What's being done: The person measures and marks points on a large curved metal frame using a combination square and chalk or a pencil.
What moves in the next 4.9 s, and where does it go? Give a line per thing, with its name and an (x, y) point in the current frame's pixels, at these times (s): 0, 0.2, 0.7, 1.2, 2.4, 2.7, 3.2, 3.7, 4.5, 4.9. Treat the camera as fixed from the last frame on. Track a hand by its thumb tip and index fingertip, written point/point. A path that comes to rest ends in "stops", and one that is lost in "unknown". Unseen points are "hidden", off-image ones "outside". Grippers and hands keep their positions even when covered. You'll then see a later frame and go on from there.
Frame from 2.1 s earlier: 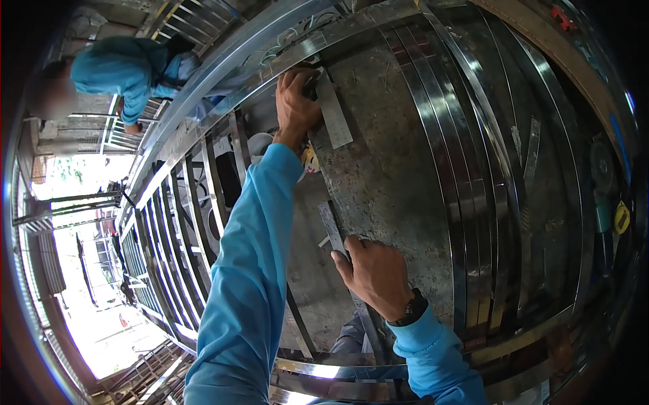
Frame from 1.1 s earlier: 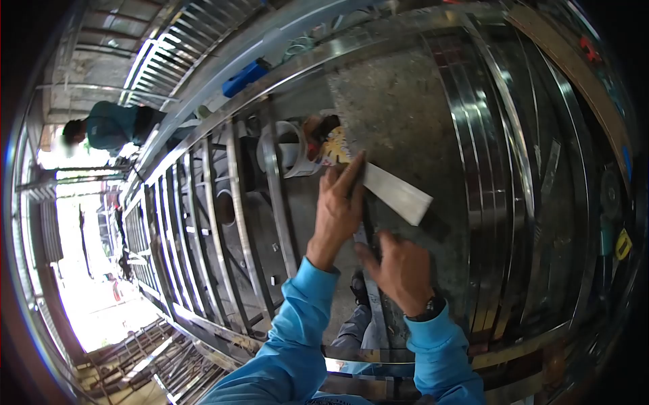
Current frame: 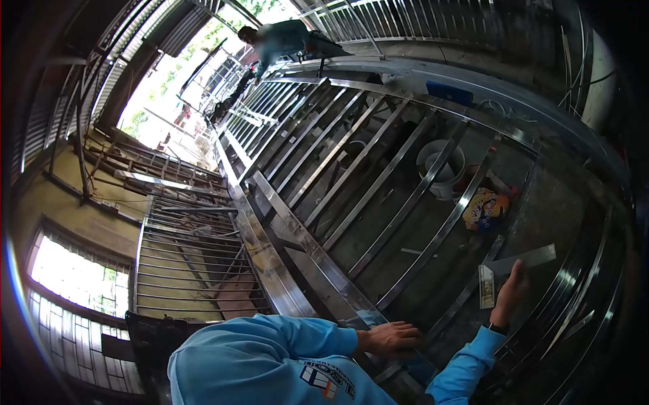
steel try square: (510, 265) (520, 272) (529, 274) (569, 353) (559, 362) stops
combination square with black head: hidden hidden hidden hidden hidden hidden (492, 113) (551, 214) (557, 246) (560, 243)
bunch of short stainless steel tubes: (556, 294) (556, 294) (556, 294) (556, 294) (556, 294) (541, 276) (545, 268) (539, 280) stops
long stainless steel tube: (586, 286) (586, 286) (586, 286) (586, 286) (585, 304) (599, 314) (579, 289) (576, 290) (596, 292) hidden
left hand: (411, 356)/(422, 342) (422, 360)/(429, 345) (421, 362)/(423, 346) (427, 364)/(430, 352) (555, 312)/(569, 272) (537, 297)/(548, 258) (532, 294)/(538, 254) (542, 235)/(525, 218) (547, 255)/(546, 240) (547, 254)/(547, 237)
right hand: (521, 261)/(513, 266) (528, 267)/(526, 275) (542, 274)/(541, 277) (569, 368)/(568, 364) (564, 334)/(559, 350) (571, 336)/(561, 353) (558, 321)/(562, 335) (549, 322)/(552, 332) (569, 334)/(569, 345) unknown

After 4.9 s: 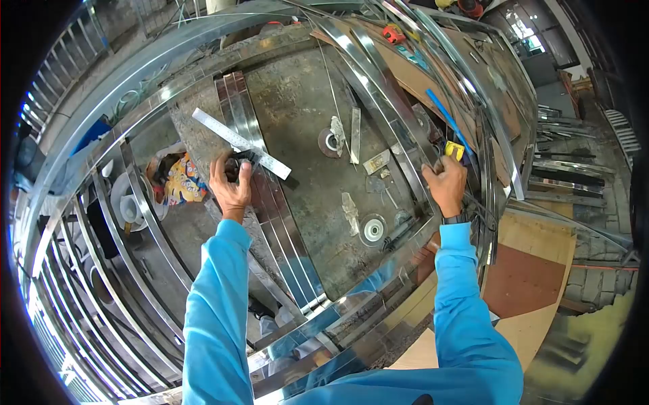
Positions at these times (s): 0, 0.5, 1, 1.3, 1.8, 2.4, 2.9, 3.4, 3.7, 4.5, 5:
combination square with black head: (243, 147) (242, 146) (243, 146) (230, 149) (201, 154) (204, 150) (201, 148) (204, 140) (208, 138) (184, 131) (175, 123)
bunch of short stainless steel tubes: (267, 192) (267, 192) (267, 192) (267, 195) (292, 160) (365, 159) (381, 147) (374, 138) stops
left hand: (248, 162)/(232, 152) (250, 162)/(233, 151) (249, 162)/(232, 151) (245, 163)/(225, 154) (236, 164)/(211, 158) (237, 166)/(216, 157) (236, 168)/(220, 156) (236, 168)/(219, 155) (238, 168)/(219, 156) (207, 138)/(202, 141) (197, 142)/(194, 140)
right hand: (425, 166)/(439, 170) (410, 146)/(424, 153) (403, 142)/(417, 138) (265, 235)/(293, 207) (312, 204)/(331, 187) (394, 212)/(405, 195) (395, 191)/(413, 174) (244, 142)/(254, 138) (242, 146)/(251, 146) (252, 116)/(235, 127) (231, 128)/(233, 133)

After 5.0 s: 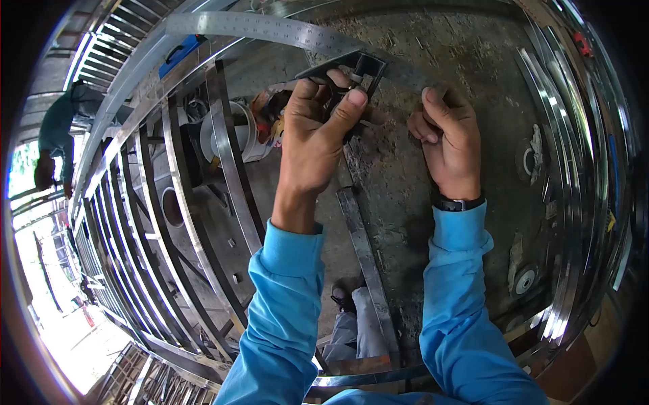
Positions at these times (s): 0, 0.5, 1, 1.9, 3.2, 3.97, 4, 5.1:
combination square with black head: (314, 43) (307, 59) (319, 67) (343, 89) (358, 82) stops
left hand: (362, 92)/(352, 84) (343, 88)/(363, 87) (321, 76)/(348, 74) (373, 95)/(379, 95) (333, 79)/(354, 81) stops
right hand: (432, 88)/(430, 98) (438, 91)/(425, 93) (443, 87)/(427, 89) (386, 107)/(384, 99) (386, 103)/(379, 102) (399, 99)/(386, 98) (398, 99)/(386, 98) (389, 99)/(386, 94)

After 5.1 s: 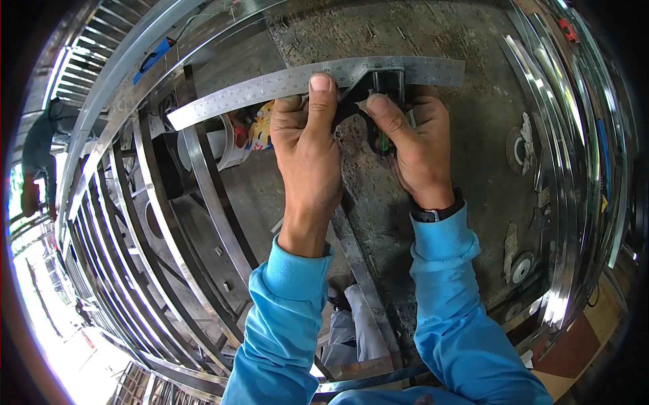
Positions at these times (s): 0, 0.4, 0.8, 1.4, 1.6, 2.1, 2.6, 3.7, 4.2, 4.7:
combination square with black head: (335, 77) (334, 75) (337, 76) (340, 77) (340, 77) (336, 79) (310, 95) (300, 105) (298, 105) (290, 99)
left hand: (314, 78)/(328, 79) (316, 79)/(329, 80) (317, 78)/(330, 80) (317, 80)/(331, 79) (317, 79)/(331, 79) (302, 81)/(320, 76) (207, 118)/(279, 66) (198, 135)/(250, 96) (199, 138)/(249, 98) (233, 96)/(251, 77)
right hand: (375, 96)/(370, 90) (380, 98)/(374, 90) (380, 100)/(374, 88) (381, 96)/(369, 92) (377, 100)/(367, 93) (374, 102)/(360, 104) (371, 117)/(348, 120) (326, 133)/(321, 126) (323, 131)/(323, 121) (331, 126)/(326, 126)

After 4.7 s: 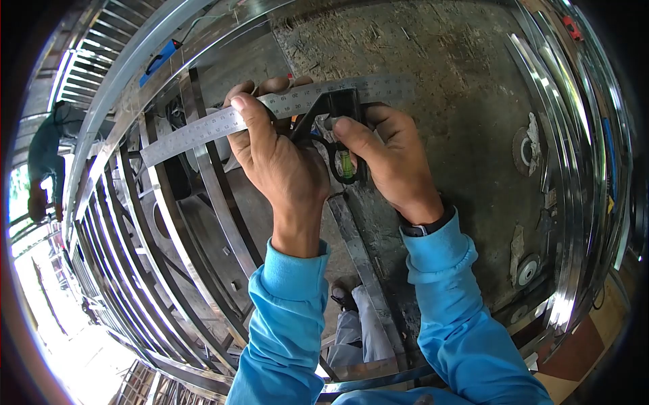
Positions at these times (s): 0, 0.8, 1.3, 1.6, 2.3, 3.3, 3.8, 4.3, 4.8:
combination square with black head: (294, 102) (310, 95) (310, 92) (292, 98) (255, 105) (274, 96) (295, 99) (293, 97) (316, 74)
left hand: (237, 101)/(255, 81) (295, 83)/(286, 74) (288, 83)/(282, 75) (287, 84)/(279, 79) (280, 79)/(273, 83) (276, 80)/(277, 72) (274, 85)/(275, 74) (269, 85)/(265, 71) (344, 88)/(334, 75)
right hand: (336, 129)/(331, 129) (352, 121)/(344, 121) (358, 115)/(345, 115) (351, 122)/(341, 119) (368, 103)/(358, 103) (350, 117)/(334, 118) (339, 124)/(326, 122) (334, 122)/(327, 117) (364, 102)/(353, 95)

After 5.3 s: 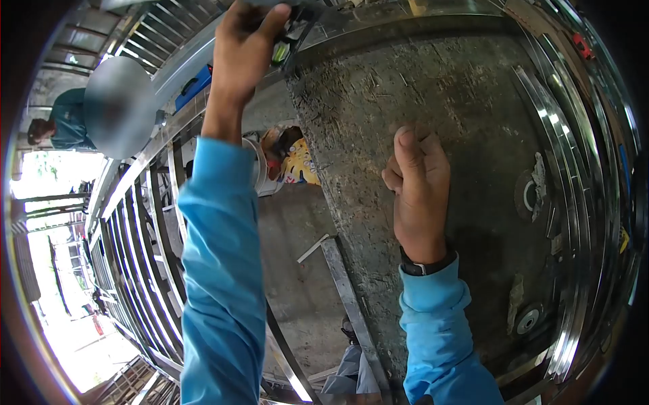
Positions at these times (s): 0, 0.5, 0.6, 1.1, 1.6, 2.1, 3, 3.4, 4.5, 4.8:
combination square with black head: (291, 25) (300, 32) (298, 34) (299, 39) (294, 39) (296, 42) (300, 34) (303, 37) (303, 46) (302, 43)
small white chalk piece: hidden hidden hidden hidden (431, 165) (422, 148) (356, 25) (336, 47) (333, 51) (330, 45)
left hand: (279, 8)/(274, 8) (314, 27)/(301, 17) (306, 28)/(287, 13) (309, 44)/(284, 8) (314, 47)/(290, 34) (317, 47)/(291, 44) (309, 47)/(287, 43) (315, 49)/(290, 49) (310, 51)/(295, 36) (316, 50)/(296, 43)
right hand: (401, 130)/(394, 132) (392, 131)/(384, 141) (389, 132)/(381, 142) (375, 136)/(372, 144) (442, 147)/(425, 130) (418, 155)/(413, 127) (355, 23)/(360, 21) (342, 48)/(349, 46) (335, 53)/(345, 52) (334, 50)/(345, 49)

